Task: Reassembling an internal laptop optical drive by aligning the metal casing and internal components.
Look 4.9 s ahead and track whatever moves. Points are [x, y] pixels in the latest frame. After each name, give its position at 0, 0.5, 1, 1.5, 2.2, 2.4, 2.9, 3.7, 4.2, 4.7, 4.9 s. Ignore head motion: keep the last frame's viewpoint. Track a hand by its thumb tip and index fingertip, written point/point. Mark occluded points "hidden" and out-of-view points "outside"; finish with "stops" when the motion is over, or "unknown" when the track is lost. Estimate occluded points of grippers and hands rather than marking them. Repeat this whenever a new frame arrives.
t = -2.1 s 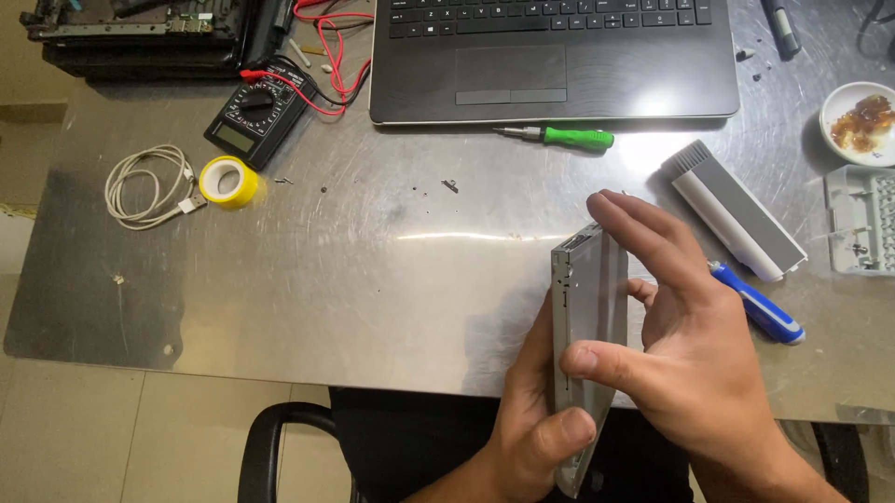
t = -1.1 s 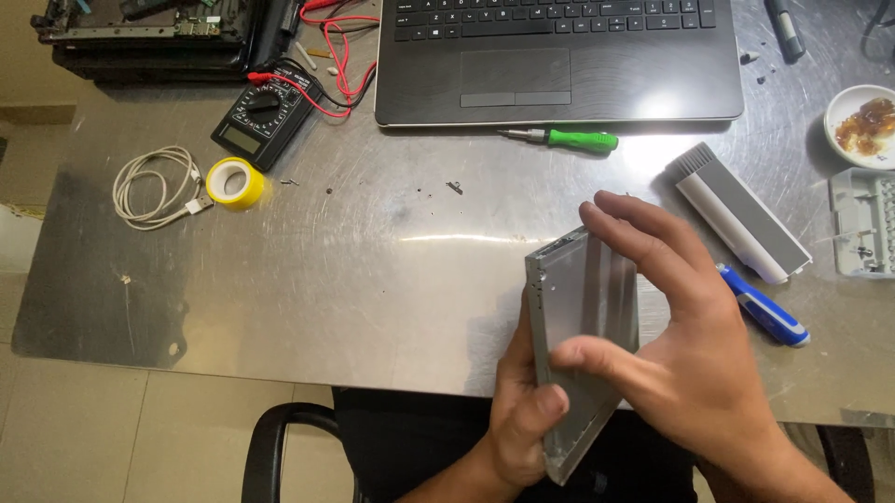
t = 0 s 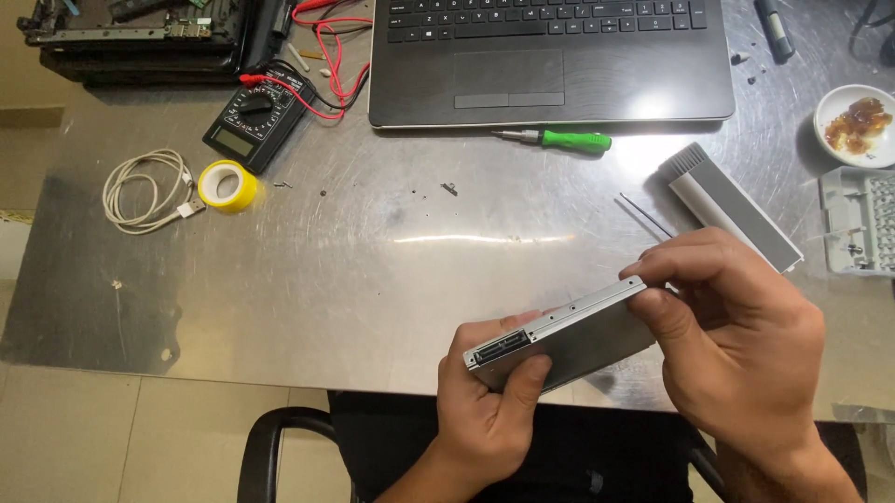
silver laptop optical drive: [576, 340] [555, 321] [560, 318] [575, 331] [569, 333] [561, 323] [522, 312] [582, 313] [585, 313] [586, 303] [581, 302]
left hand: [540, 361]/[528, 319] [535, 349]/[512, 309] [534, 344]/[516, 308] [549, 350]/[536, 314] [565, 362]/[543, 327] [546, 347]/[527, 311] [448, 310]/[402, 299] [545, 337]/[520, 315] [561, 348]/[526, 338] [568, 346]/[537, 331] [564, 345]/[541, 329]
right hand: [636, 284]/[637, 280] [586, 293]/[633, 241] [599, 281]/[651, 232] [602, 288]/[622, 265] [585, 321]/[601, 310] [585, 316]/[609, 276] [625, 304]/[636, 295] [620, 311]/[634, 310] [628, 328]/[646, 331] [629, 324]/[606, 333] [619, 320]/[595, 345]

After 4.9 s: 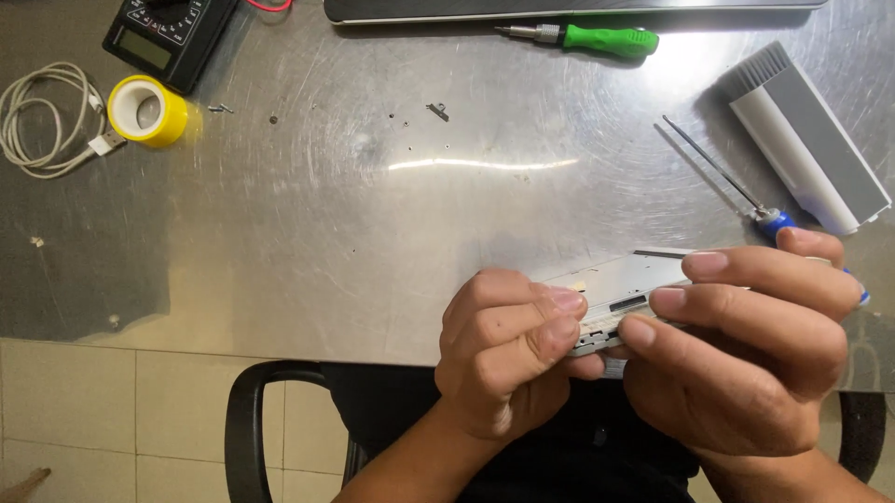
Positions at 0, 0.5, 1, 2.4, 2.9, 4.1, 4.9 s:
silver laptop optical drive: [621, 291] [610, 285] [616, 296] [641, 284] [631, 291] [675, 296] [657, 282]
left hand: [597, 355]/[564, 329] [592, 337]/[565, 324] [596, 380]/[583, 341] [607, 374]/[589, 357] [581, 373]/[594, 373] [591, 341]/[523, 260] [553, 371]/[561, 307]
right hand: [676, 319]/[633, 344] [651, 312]/[629, 309] [674, 352]/[624, 337] [683, 357]/[633, 343] [640, 390]/[642, 367] [890, 280]/[829, 256] [820, 225]/[817, 180]

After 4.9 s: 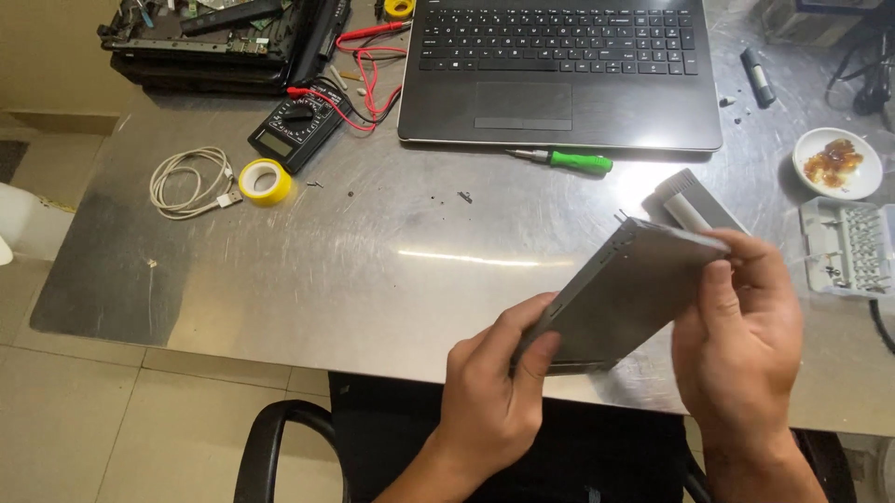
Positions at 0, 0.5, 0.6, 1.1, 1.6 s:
silver laptop optical drive: [618, 293] [631, 355] [636, 365] [688, 467] [692, 491]
left hand: [550, 337]/[555, 299] [570, 381]/[558, 343] [569, 392]/[565, 366] [643, 489]/[635, 456] outside/[649, 453]
right hand: [717, 264]/[713, 239] [738, 322]/[718, 299] [705, 351]/[713, 300] [737, 473]/[735, 432] outside/[736, 457]

